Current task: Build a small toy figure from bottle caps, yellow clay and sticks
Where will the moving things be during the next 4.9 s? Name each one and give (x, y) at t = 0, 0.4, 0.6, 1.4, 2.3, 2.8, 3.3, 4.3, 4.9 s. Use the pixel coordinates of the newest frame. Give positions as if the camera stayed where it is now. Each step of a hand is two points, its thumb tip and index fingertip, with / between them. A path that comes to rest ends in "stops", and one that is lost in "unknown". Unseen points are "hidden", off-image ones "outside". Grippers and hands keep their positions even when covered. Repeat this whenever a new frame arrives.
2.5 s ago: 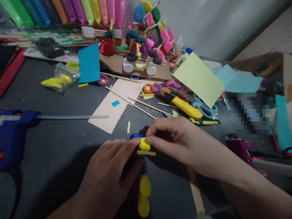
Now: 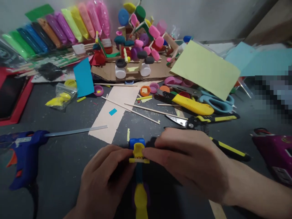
bottle-cap toy bike with yellow clay: (140, 171) (139, 169) (139, 169) (141, 164) (130, 150) (125, 148) (123, 150) (119, 151) (120, 149)
left hand: (130, 159)/(133, 157) (129, 159)/(134, 155) (130, 158)/(135, 154) (129, 154)/(134, 147) (113, 138)/(114, 127) (123, 173)/(124, 175) (123, 167)/(124, 172) (121, 163)/(118, 169) (118, 164)/(116, 168)
right hand: (152, 151)/(158, 161) (140, 149)/(159, 156) (141, 148)/(160, 156) (160, 132)/(150, 128) (144, 152)/(147, 136) (135, 183)/(148, 159) (142, 163)/(137, 165) (126, 162)/(128, 161) (132, 154)/(127, 156)

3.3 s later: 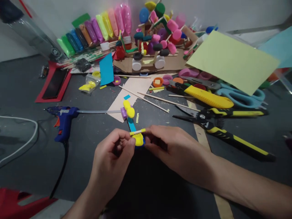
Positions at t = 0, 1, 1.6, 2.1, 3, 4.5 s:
bottle-cap toy bike with yellow clay: (133, 127) (130, 124) (131, 124) (131, 125) (131, 124) (128, 121)
left hand: (132, 138)/(132, 143) (130, 134)/(128, 140) (128, 134)/(127, 139) (127, 131)/(126, 141) (129, 133)/(129, 139) (121, 134)/(121, 134)
right hand: (148, 140)/(144, 141) (134, 130)/(136, 133) (140, 124)/(136, 128) (134, 141)/(129, 128) (135, 143)/(134, 125) (135, 140)/(130, 130)

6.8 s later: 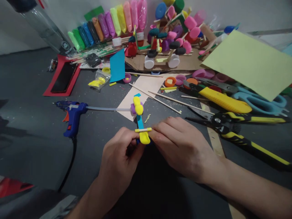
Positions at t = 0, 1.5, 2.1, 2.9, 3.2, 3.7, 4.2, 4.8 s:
bottle-cap toy bike with yellow clay: (141, 123) (141, 124) (141, 124) (149, 127) stops
left hand: (141, 139)/(142, 141) (138, 141)/(145, 143) (140, 143)/(135, 133) (140, 140)/(141, 137) (141, 145)/(142, 138) (139, 137)/(141, 139) (140, 136)/(141, 138) (134, 145)/(140, 139)
right hand: (153, 134)/(152, 142) (149, 141)/(143, 135) (147, 142)/(143, 134) (143, 148)/(144, 134) (143, 149)/(143, 133) (143, 150)/(144, 138) (143, 149)/(144, 138) (147, 141)/(145, 136)

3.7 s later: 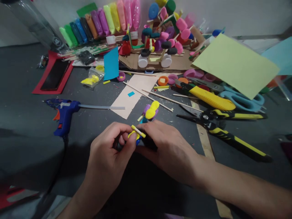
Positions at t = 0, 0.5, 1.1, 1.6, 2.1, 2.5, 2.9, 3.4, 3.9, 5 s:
left hand: (131, 133)/(134, 136) (133, 133)/(133, 134) (127, 141)/(133, 136) (133, 141)/(135, 141) (134, 141)/(136, 141) (132, 141)/(135, 140) (133, 141)/(135, 141) (134, 141)/(135, 142) (133, 141)/(136, 141) (137, 142)/(138, 142)
right hand: (136, 147)/(137, 135) (135, 145)/(137, 134) (139, 138)/(138, 133) (140, 137)/(138, 133) (140, 136)/(138, 135) (141, 136)/(138, 135) (142, 135)/(136, 135) (142, 135)/(136, 135) (145, 134)/(138, 134) (143, 143)/(142, 146)

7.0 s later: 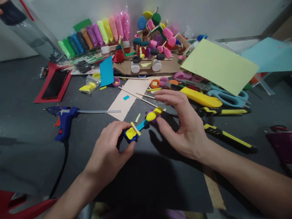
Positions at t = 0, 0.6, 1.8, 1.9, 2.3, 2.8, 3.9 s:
bottle-cap toy bike with yellow clay: (141, 126) (140, 129) (134, 133) (134, 133) (137, 135) (133, 135) (133, 136)
left hand: (129, 138)/(132, 128) (132, 135)/(133, 128) (131, 137)/(133, 133) (132, 138)/(133, 134) (131, 138)/(132, 134) (131, 137)/(130, 132) (131, 136)/(132, 135)
right hand: (159, 117)/(153, 100) (140, 133)/(135, 133) (125, 129)/(120, 126) (127, 129)/(122, 126) (135, 141)/(130, 130) (130, 136)/(127, 133) (131, 137)/(127, 138)

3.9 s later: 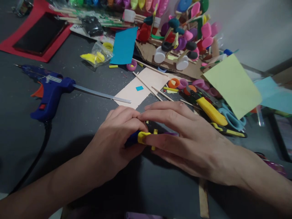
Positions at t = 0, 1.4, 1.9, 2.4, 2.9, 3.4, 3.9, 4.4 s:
bottle-cap toy bike with yellow clay: (151, 139) (156, 143) (156, 143) (159, 142) (156, 142) stops
left hand: (143, 136)/(147, 136) (147, 142)/(150, 139) (146, 149)/(149, 143) (149, 139)/(153, 137) (146, 138)/(152, 140) (150, 135)/(154, 130) (141, 146)/(146, 136) (146, 144)/(147, 139)
right hand: (153, 142)/(146, 141) (155, 148)/(153, 133) (155, 148)/(153, 131) (164, 150)/(164, 136) (158, 149)/(157, 138) (158, 150)/(159, 139) (160, 151)/(160, 138) (160, 143)/(158, 141)

